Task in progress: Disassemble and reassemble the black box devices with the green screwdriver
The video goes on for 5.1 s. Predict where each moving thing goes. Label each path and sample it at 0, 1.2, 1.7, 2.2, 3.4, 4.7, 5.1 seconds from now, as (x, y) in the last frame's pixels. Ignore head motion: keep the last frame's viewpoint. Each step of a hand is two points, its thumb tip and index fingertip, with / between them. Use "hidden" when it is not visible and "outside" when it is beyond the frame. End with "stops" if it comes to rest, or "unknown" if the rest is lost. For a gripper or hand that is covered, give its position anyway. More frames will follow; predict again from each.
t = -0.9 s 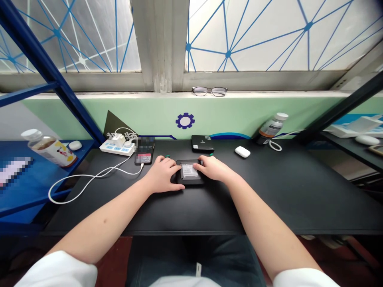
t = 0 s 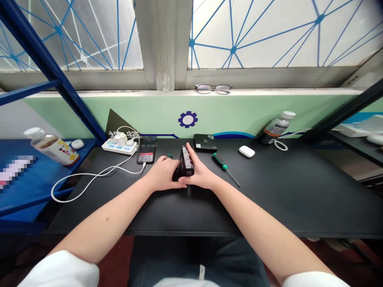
black box device: (187, 162) (183, 167) (183, 154) (180, 146) (184, 143) stops
left hand: (185, 187)/(178, 171) (168, 165)/(172, 167) (171, 164)/(176, 164) stops
right hand: (177, 182)/(186, 143) (180, 183)/(179, 167) (184, 164)/(183, 159) (182, 159)/(182, 148) (186, 153)/(192, 141) (190, 152)/(194, 141) (192, 152)/(196, 143)

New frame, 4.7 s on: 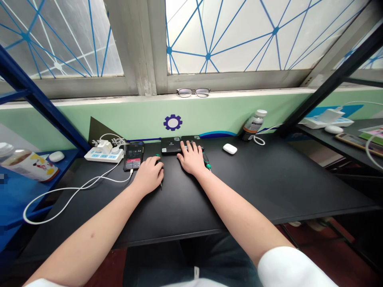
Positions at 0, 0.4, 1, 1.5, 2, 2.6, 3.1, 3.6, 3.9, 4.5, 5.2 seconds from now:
black box device: (193, 143) (193, 143) (193, 143) (193, 143) (193, 143) (193, 143) (191, 146) (192, 147) (192, 140) (177, 162) (186, 182)
left hand: (160, 169)/(163, 167) (161, 169)/(163, 168) (161, 169)/(163, 168) (161, 169)/(163, 168) (161, 169)/(164, 168) (160, 169)/(162, 167) (159, 168)/(160, 167) (159, 168)/(160, 167) (159, 167)/(160, 167) (179, 177)/(164, 145) (181, 201)/(182, 168)
right hand: (179, 154)/(182, 142) (180, 154)/(184, 144) (178, 156)/(177, 147) (175, 155)/(177, 146) (177, 157)/(174, 151) (178, 155)/(180, 142) (180, 153)/(186, 147) (183, 152)/(193, 144) (186, 145)/(194, 138) (186, 152)/(170, 162) (202, 156)/(202, 148)

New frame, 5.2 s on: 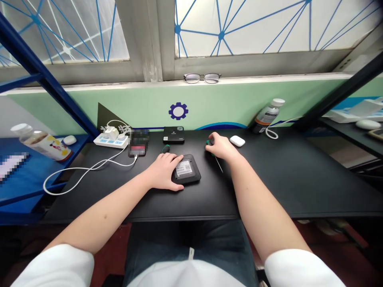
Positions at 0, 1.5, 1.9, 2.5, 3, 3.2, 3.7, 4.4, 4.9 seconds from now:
green and black screwdriver: (214, 152) (186, 146) (187, 145) (185, 145) (182, 146) (182, 146) (180, 150) stops
green and black screwdriver: (165, 150) (152, 148) (157, 152) stops
left hand: (182, 188)/(184, 157) (163, 157)/(164, 156) (176, 183)/(175, 160) (178, 192)/(180, 160) (181, 198)/(183, 163) stops
right hand: (207, 147)/(208, 139) (185, 145)/(190, 132) (186, 144)/(191, 131) (185, 145)/(190, 131) (181, 148)/(184, 136) (180, 149)/(184, 136) (175, 151)/(181, 143) (182, 149)/(180, 143) (189, 145)/(177, 142)

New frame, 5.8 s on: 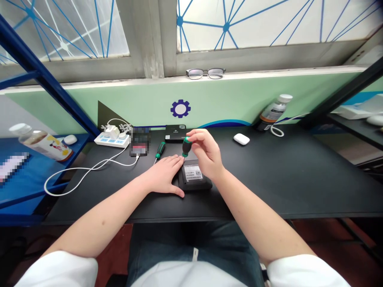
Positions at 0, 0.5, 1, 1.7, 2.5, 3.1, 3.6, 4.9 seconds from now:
green and black screwdriver: (186, 150) (185, 150) (184, 148) (186, 149) (186, 146) (187, 145) (185, 146) (191, 143)
left hand: (185, 198)/(186, 161) (185, 198)/(186, 160) (185, 194)/(187, 161) (181, 170)/(186, 165) (181, 170)/(184, 165) (180, 170)/(185, 165) (180, 170)/(185, 165) (180, 164)/(181, 166)
right hand: (192, 143)/(188, 143) (192, 144)/(181, 139) (184, 147)/(183, 139) (192, 146)/(183, 135) (186, 147)/(182, 133) (187, 146)/(185, 133) (185, 147)/(182, 135) (188, 142)/(196, 128)

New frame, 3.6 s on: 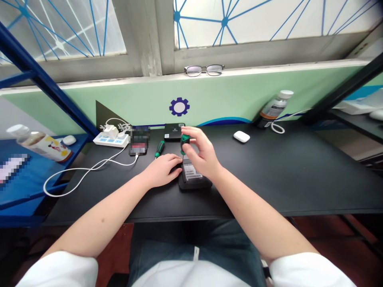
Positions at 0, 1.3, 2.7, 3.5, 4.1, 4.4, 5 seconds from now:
black box device: (194, 173) (194, 173) (191, 164) stops
green and black screwdriver: (184, 145) (190, 141) (188, 150) (185, 155) stops
left hand: (180, 169)/(184, 164) (180, 163)/(181, 165) (183, 184)/(188, 158) stops
right hand: (184, 146)/(180, 134) (187, 140)/(195, 126) (184, 148)/(186, 136) (180, 155)/(181, 144) (182, 160)/(181, 155) (183, 157)/(177, 151) (179, 159)/(182, 147)

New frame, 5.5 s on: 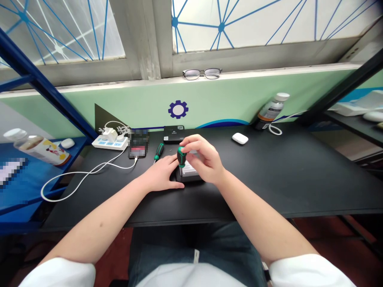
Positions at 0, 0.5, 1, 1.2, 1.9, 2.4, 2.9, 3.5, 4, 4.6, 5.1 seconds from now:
green and black screwdriver: (181, 159) (183, 159) (182, 158) (183, 157) (183, 158) (181, 156) (183, 154) (189, 147) (204, 138) (200, 139) (197, 145)
left hand: (184, 186)/(189, 158) (184, 186)/(188, 162) (184, 186)/(187, 161) (183, 186)/(187, 161) (183, 186)/(189, 159) (184, 185)/(188, 161) (183, 186)/(187, 159) (178, 161)/(178, 164) (183, 174)/(185, 155) (183, 187)/(187, 162) (181, 187)/(185, 162)
right hand: (186, 157)/(183, 155) (189, 154)/(177, 152) (180, 158)/(178, 150) (182, 156)/(179, 148) (185, 155)/(179, 149) (178, 157)/(175, 144) (181, 156)/(181, 141) (189, 146)/(194, 134) (201, 135)/(205, 126) (197, 137)/(199, 129) (187, 142)/(193, 137)

